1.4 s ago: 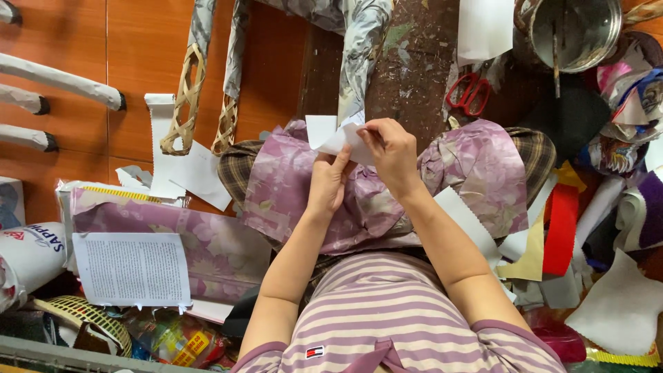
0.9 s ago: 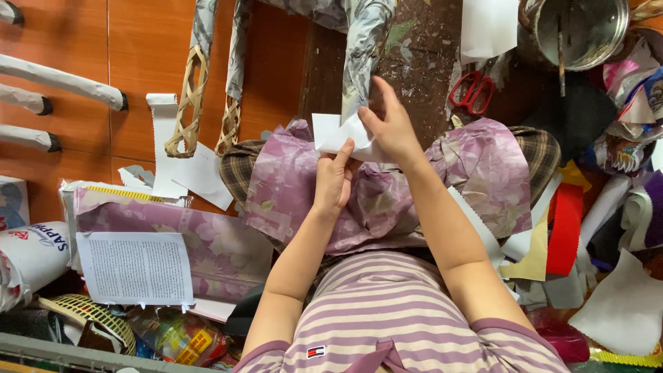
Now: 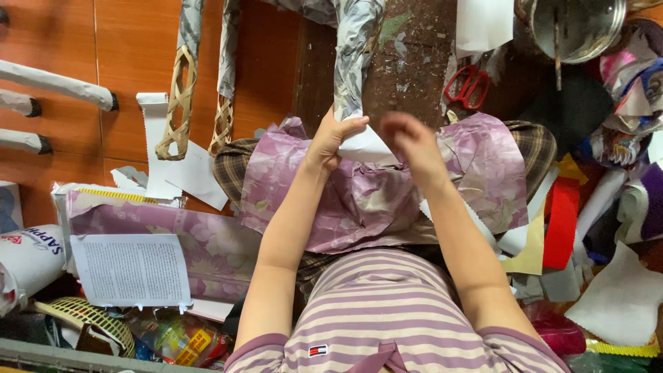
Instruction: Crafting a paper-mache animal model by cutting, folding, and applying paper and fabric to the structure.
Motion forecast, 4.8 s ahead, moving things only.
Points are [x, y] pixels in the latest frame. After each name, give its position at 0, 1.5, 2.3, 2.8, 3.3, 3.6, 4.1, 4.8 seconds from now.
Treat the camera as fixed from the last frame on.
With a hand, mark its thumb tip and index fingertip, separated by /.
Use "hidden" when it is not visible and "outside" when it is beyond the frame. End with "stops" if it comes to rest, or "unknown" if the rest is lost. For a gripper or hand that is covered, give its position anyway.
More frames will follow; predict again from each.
paper-covered bamboo animal model: [354, 31] outside outside outside stops
small white paper piece: [365, 145] [341, 147] [329, 142] [323, 140] stops
left hand: [367, 121]/[353, 101] [352, 115]/[349, 105] [322, 120]/[322, 106] [337, 129]/[342, 106] [335, 130]/[339, 109] stops
right hand: [396, 136]/[383, 118] [360, 130]/[351, 117] [326, 157]/[320, 136] [513, 97]/[526, 102] [518, 96]/[552, 96] [533, 110]/[539, 107] [538, 108]/[546, 114] [549, 114]/[544, 114]

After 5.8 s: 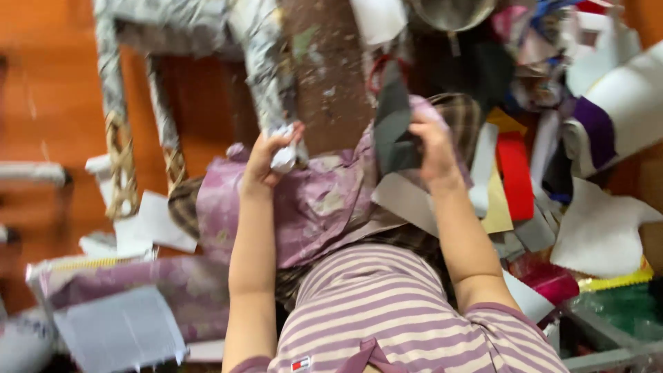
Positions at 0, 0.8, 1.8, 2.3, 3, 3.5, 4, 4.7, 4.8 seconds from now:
paper-covered bamboo animal model: [223, 23] [258, 61] [259, 66] [263, 80] [262, 87] [258, 84] [255, 84] [262, 78] [262, 79]
small white paper piece: [284, 155] [284, 146] [282, 153] [287, 157] [258, 151] hidden hidden hidden hidden
black paper square: [394, 124] [279, 183] [266, 187] [268, 189] [238, 166] [252, 162] [260, 157] [268, 147] [266, 146]
left hand: [289, 139]/[283, 117] [253, 183]/[243, 173] [256, 184]/[264, 186] [258, 183]/[275, 179] [286, 168]/[277, 164] [283, 143]/[272, 127] [292, 139]/[278, 120] stops
right hand: [410, 127]/[403, 96] [315, 152]/[302, 146] [307, 164]/[299, 130] [324, 156]/[312, 113] [277, 151]/[284, 148] [281, 148]/[281, 128] [300, 125]/[289, 120] [295, 143]/[304, 142] [297, 154]/[299, 139]

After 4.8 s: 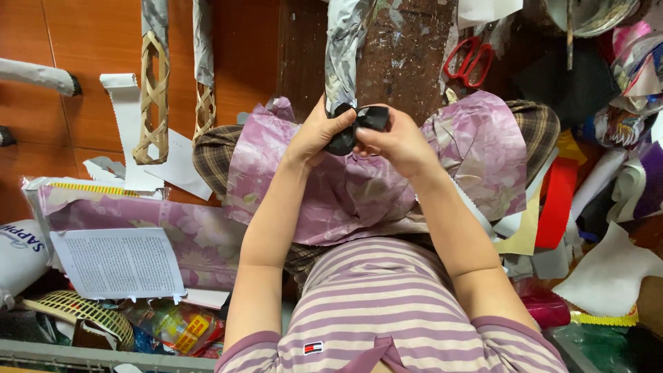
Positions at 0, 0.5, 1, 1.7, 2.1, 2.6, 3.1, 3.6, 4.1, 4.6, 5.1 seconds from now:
paper-covered bamboo animal model: [344, 31] [347, 31] [346, 31] [342, 34] [349, 36] [345, 35] outside outside outside outside outside
black paper square: [352, 130] [342, 137] [341, 138] [339, 135] [342, 130] [338, 123] [341, 120] [341, 118] [348, 117] [350, 116] [346, 125]
purple strip with white backing: hidden hidden hidden hidden hidden hidden [536, 199] [564, 29] [547, 14] [477, 121] [445, 115]
left hand: [360, 112]/[347, 84] [357, 115]/[350, 84] [363, 114]/[351, 100] [359, 107]/[351, 95] [361, 107]/[349, 98] [354, 100]/[343, 90] [354, 102]/[354, 73] [359, 93]/[349, 84] [367, 95]/[360, 68] [354, 72]/[356, 71] [329, 61]/[358, 73]
right hand: [357, 132]/[361, 114] [353, 115]/[361, 93] [361, 108]/[345, 105] [331, 164]/[353, 92] [387, 147]/[394, 93] [452, 215]/[468, 203] [567, 187]/[570, 176] outside outside [383, 103]/[371, 84] [352, 113]/[338, 91]

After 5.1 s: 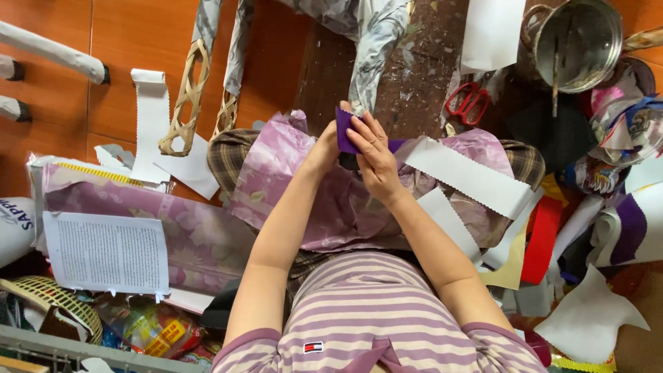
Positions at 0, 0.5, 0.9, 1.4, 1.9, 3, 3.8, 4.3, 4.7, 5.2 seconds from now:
paper-covered bamboo animal model: [363, 26] [369, 33] [376, 30] [384, 34] [385, 49] [384, 31] [384, 28] [381, 39] [381, 33] [382, 33]
black paper square: [348, 160] [348, 155] [360, 156] [361, 157] [365, 155] hidden hidden hidden hidden [366, 155]
purple strip with white backing: [435, 161] [433, 154] [451, 154] [455, 147] [459, 148] [461, 144] [471, 126] [463, 143] [455, 120] [455, 125]
left hand: [340, 104]/[363, 117] [350, 132]/[341, 130] [353, 129]/[349, 127] [345, 132]/[342, 133] [390, 173]/[367, 112] [358, 116]/[361, 112] [374, 127]/[368, 112] [391, 150]/[369, 110] [380, 148]/[362, 114] [376, 132]/[365, 113]
right hand: [355, 150]/[346, 130] [354, 149]/[342, 121] [387, 158]/[380, 170] [386, 139]/[388, 155] [376, 130]/[379, 154] [375, 119]/[396, 97] [379, 131]/[397, 103] [398, 110]/[381, 99] [404, 132]/[388, 141] [400, 137]/[400, 138]

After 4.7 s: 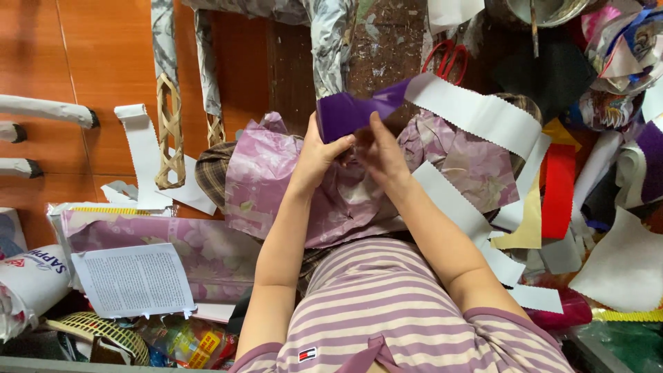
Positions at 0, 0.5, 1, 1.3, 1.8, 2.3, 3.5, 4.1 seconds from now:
paper-covered bamboo animal model: [325, 21] [326, 20] [306, 4] [316, 11] [322, 6] outside outside outside
purple strip with white backing: [425, 91] [428, 96] [432, 92] [436, 102] [410, 117] [336, 119] [414, 84] [362, 78]
left hand: [353, 138]/[330, 107] [344, 123]/[332, 105] [351, 132]/[333, 108] [329, 115]/[331, 102] [337, 126]/[292, 98] [319, 138]/[322, 130] [346, 111]/[314, 90] [351, 119]/[316, 90]
right hand: [375, 115]/[363, 127] [376, 120]/[377, 121] [337, 124]/[351, 88] [327, 97]/[350, 79] [317, 87]/[321, 96] [331, 89]/[308, 86] [347, 102]/[353, 123] [310, 77]/[314, 89]

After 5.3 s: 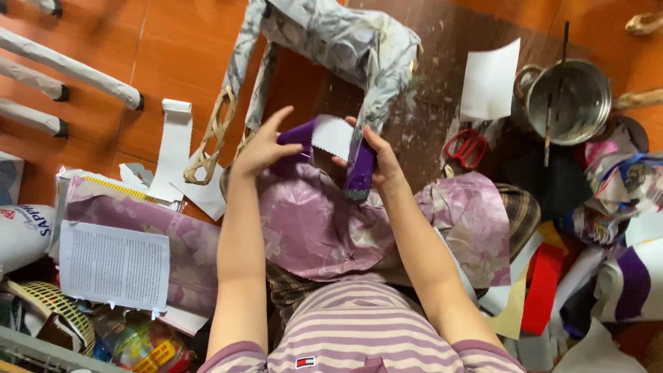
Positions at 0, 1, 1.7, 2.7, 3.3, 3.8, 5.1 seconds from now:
paper-covered bamboo animal model: [342, 47] [334, 53] [341, 48] [351, 56] [347, 49] [346, 39] [351, 31]
purple strip with white backing: [323, 137] [317, 140] [414, 135] [364, 148] [401, 54] [418, 117] [373, 121]
left hand: [306, 156]/[295, 109] [332, 139]/[341, 136] [375, 137]/[343, 111] [390, 163]/[361, 113] [416, 83]/[430, 75] [396, 123]/[368, 92] [403, 128]/[373, 81]
right hand: [367, 123]/[349, 117] [359, 126]/[348, 121] [387, 139]/[385, 146] [357, 112]/[368, 124] [389, 111]/[387, 97] [395, 117]/[393, 122] [392, 81]/[369, 88]

